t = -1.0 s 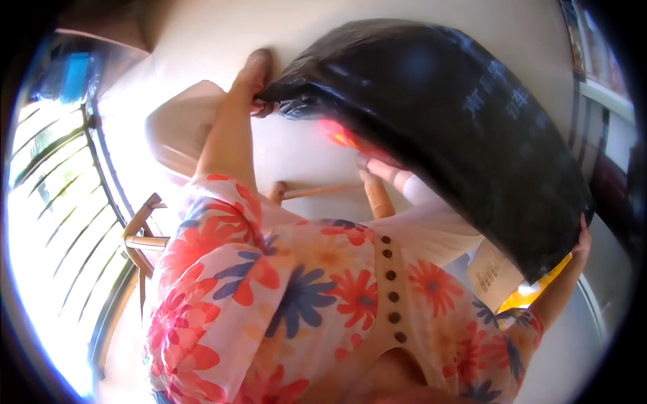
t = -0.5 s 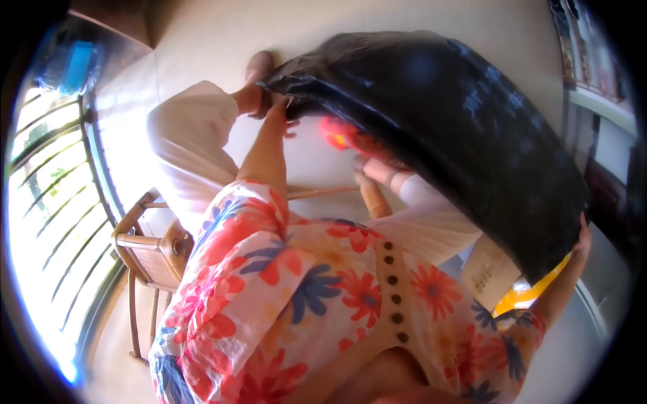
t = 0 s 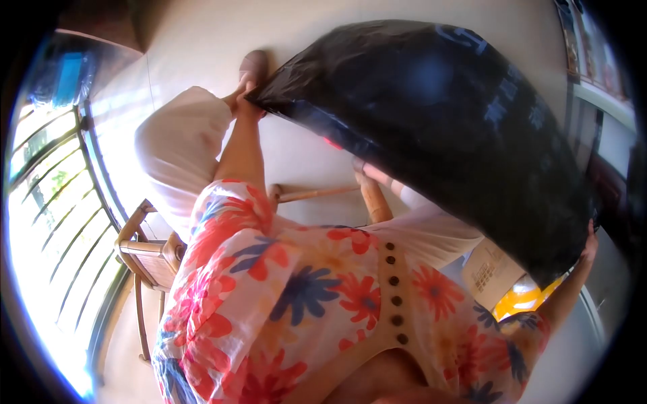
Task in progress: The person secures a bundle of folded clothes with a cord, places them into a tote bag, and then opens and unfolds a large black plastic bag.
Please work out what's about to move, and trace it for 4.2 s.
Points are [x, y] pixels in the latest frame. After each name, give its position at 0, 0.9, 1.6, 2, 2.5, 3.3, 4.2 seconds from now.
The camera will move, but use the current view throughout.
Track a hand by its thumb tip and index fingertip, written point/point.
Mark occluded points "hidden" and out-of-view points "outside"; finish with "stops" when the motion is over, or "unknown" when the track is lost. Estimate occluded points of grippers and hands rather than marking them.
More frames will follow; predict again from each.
large black plastic bag: [450, 126] [448, 123] [442, 127] [448, 121] [437, 136] [444, 96] [463, 139]
left hand: [246, 79]/[259, 83] [273, 60]/[273, 68] [303, 57]/[314, 62] [287, 45]/[293, 46] [272, 52]/[276, 51] [255, 48]/[260, 44] [453, 61]/[461, 56]
right hand: [592, 218]/[583, 220] [594, 216]/[587, 217] [571, 224]/[566, 219] [574, 229]/[571, 223] [564, 251]/[567, 238] [594, 251]/[594, 241] [588, 237]/[591, 228]

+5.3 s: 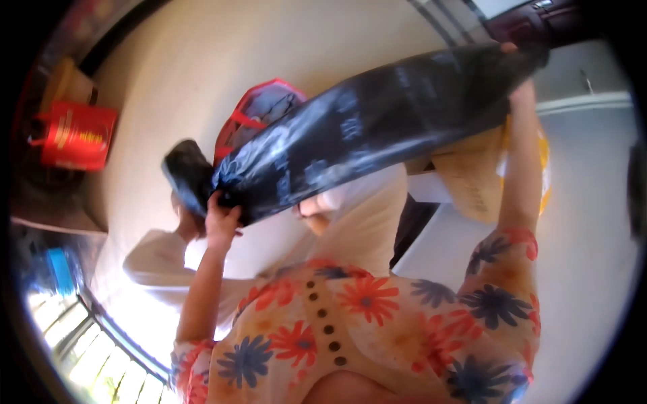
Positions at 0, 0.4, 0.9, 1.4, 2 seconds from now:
large black plastic bag: [369, 126] [353, 140] [316, 143] [301, 141] [336, 112]
left hand: [237, 206]/[231, 196] [189, 204]/[191, 210] [185, 216]/[189, 213] [177, 185]/[182, 189] [145, 153]/[145, 151]
right hand: [509, 52]/[502, 47] [542, 49]/[522, 33] [546, 32]/[525, 19] [531, 18]/[510, 8] outside

